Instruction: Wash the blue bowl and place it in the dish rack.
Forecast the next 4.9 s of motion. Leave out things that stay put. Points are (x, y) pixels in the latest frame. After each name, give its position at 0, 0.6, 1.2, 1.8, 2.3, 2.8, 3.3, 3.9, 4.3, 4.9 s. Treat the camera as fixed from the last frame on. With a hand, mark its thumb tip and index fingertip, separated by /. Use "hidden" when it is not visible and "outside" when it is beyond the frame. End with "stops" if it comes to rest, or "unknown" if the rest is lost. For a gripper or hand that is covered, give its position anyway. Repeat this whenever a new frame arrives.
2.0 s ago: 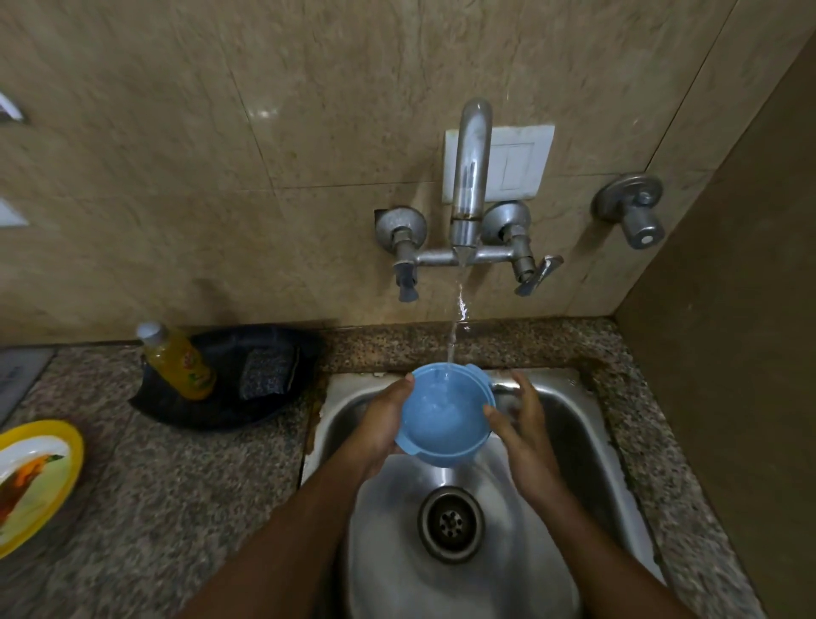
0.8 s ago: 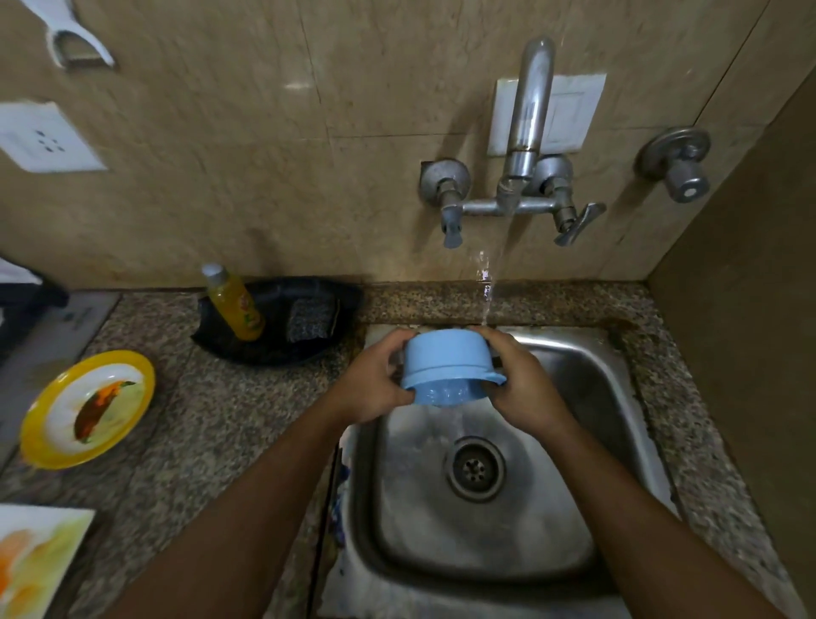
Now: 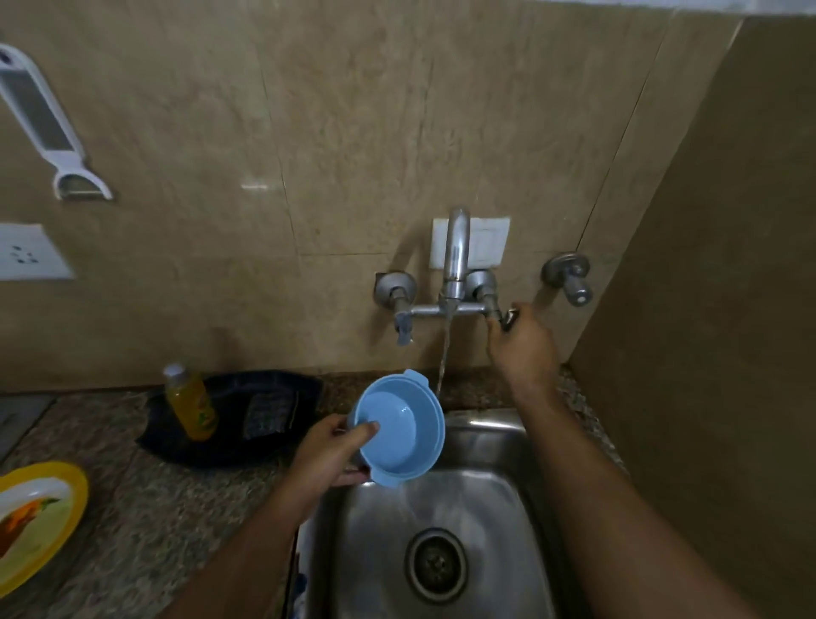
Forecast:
blue plastic bowl: (399, 428) (388, 436) (403, 453) (389, 455) (138, 507) outside outside outside outside outside
left hand: (376, 424)/(368, 424) (367, 467)/(360, 420) (376, 482)/(379, 421) (358, 490)/(362, 428) (88, 473)/(124, 483) outside outside outside outside outside
right hand: (494, 315)/(510, 314) (425, 444)/(437, 379) (441, 471)/(434, 406) (422, 469)/(413, 421) (182, 514)/(163, 443) outside outside outside outside outside

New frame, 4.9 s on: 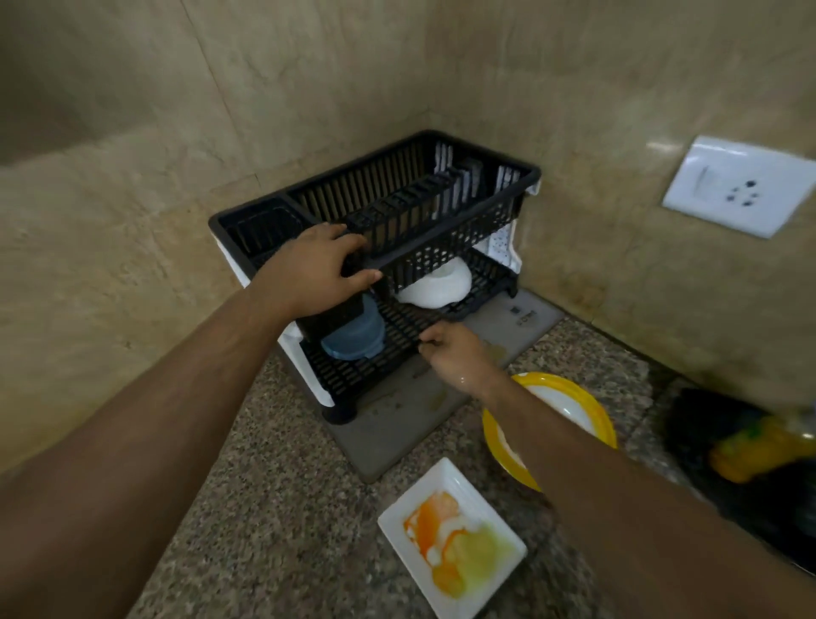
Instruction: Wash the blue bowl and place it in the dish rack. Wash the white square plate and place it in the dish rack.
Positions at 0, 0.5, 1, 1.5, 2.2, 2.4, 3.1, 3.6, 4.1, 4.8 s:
white square plate: (451, 540) (451, 540) (456, 540) outside outside outside outside outside outside outside
left hand: (378, 274)/(364, 236) (399, 481)/(396, 462) (398, 508)/(394, 524) outside outside outside outside outside outside outside
right hand: (421, 343)/(420, 345) (540, 513)/(558, 545) (516, 544)/(530, 564) outside unknown

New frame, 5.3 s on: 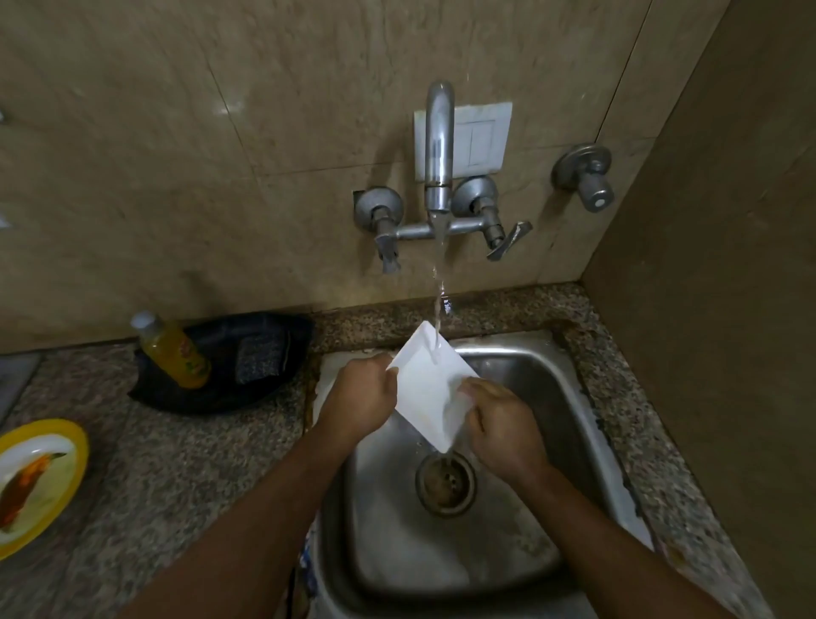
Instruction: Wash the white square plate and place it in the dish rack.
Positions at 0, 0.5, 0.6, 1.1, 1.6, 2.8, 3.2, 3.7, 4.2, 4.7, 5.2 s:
white square plate: (432, 385) (454, 373) (447, 361) (459, 369) (449, 347) (464, 344) (479, 364) (459, 369) (437, 385) (422, 372) (414, 352)
left hand: (394, 363)/(395, 366) (403, 372)/(413, 376) (398, 367)/(407, 374) (408, 330)/(429, 344) (399, 307)/(415, 316) (418, 306)/(429, 319) (424, 321)/(450, 338) (412, 324)/(423, 332) (392, 339)/(399, 343) (373, 327)/(388, 338) (369, 307)/(387, 323)
right hand: (471, 406)/(462, 383) (421, 411)/(419, 357) (434, 430)/(410, 381) (458, 427)/(426, 381) (421, 400)/(427, 344) (452, 407)/(435, 359) (442, 397)/(431, 344) (451, 384)/(458, 335) (433, 395)/(438, 346) (424, 391)/(430, 342) (440, 418)/(439, 364)

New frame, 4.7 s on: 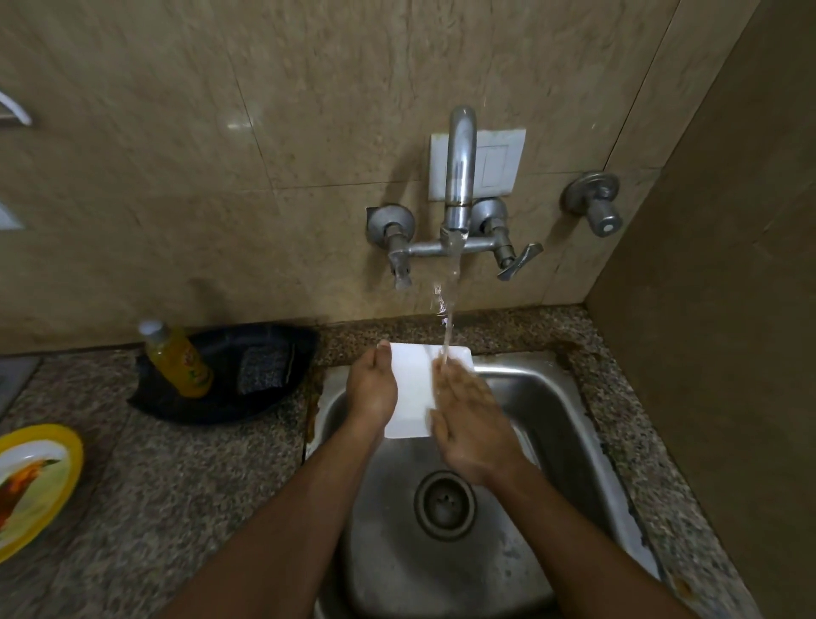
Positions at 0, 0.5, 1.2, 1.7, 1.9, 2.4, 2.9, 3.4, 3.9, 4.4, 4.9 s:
white square plate: (428, 389) (420, 368) (464, 357) (475, 388) (452, 403) (454, 396) (467, 405) (441, 401) (430, 398) (431, 405) (426, 390)
left hand: (381, 342)/(395, 353) (378, 322)/(395, 338) (415, 318)/(424, 323) (429, 349)/(448, 361) (403, 359)/(419, 370) (406, 377)/(421, 409) (435, 367)/(444, 361) (418, 362)/(433, 368) (405, 361)/(411, 361) (403, 377)/(413, 378) (414, 389)/(420, 370)
right hand: (430, 409)/(437, 359) (446, 436)/(446, 381) (448, 437)/(434, 376) (509, 399)/(503, 387) (479, 416)/(473, 416) (493, 402)/(484, 397) (495, 380)/(480, 379) (435, 388)/(440, 344) (418, 399)/(414, 350) (452, 361)/(453, 348) (429, 370)/(433, 331)

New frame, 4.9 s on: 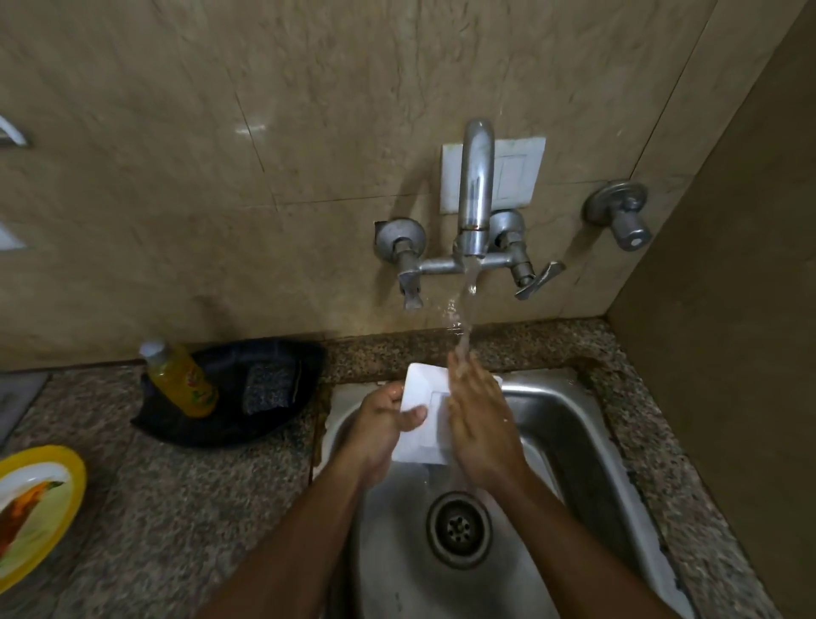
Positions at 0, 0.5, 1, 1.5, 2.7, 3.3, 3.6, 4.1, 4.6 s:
white square plate: (439, 415) (446, 425) (452, 428) (438, 425) (447, 411) (454, 390) (430, 420) (486, 402) (461, 415)
left hand: (426, 414)/(432, 392) (434, 419)/(434, 398) (431, 432)/(433, 406) (435, 427)/(437, 402) (432, 397)/(439, 384) (432, 384)/(441, 375) (407, 412)/(416, 399) (446, 372)/(463, 379) (429, 410)/(443, 400)
right hand: (442, 396)/(446, 353) (459, 418)/(462, 369) (482, 393)/(494, 360) (436, 400)/(439, 359) (446, 432)/(454, 377) (491, 397)/(498, 356) (474, 430)/(460, 416) (521, 416)/(506, 399) (506, 415)/(497, 387)

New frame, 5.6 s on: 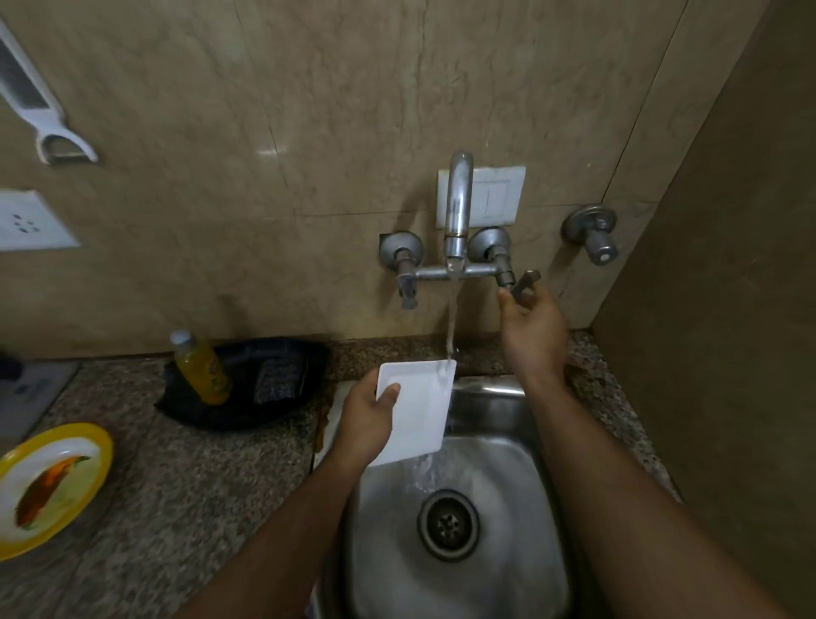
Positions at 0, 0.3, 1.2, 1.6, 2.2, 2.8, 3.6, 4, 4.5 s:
white square plate: (411, 411) (397, 414) (407, 413) (404, 426) (370, 436) (102, 445) outside outside outside
left hand: (393, 380)/(393, 370) (377, 387)/(383, 376) (381, 413)/(394, 402) (375, 426)/(381, 410) (329, 438)/(327, 437) (20, 480)/(29, 444) outside outside outside
right hand: (506, 289)/(512, 281) (507, 292)/(513, 276) (447, 415)/(442, 397) (437, 425)/(433, 417) (398, 427)/(413, 445) (127, 463)/(105, 403) outside outside outside

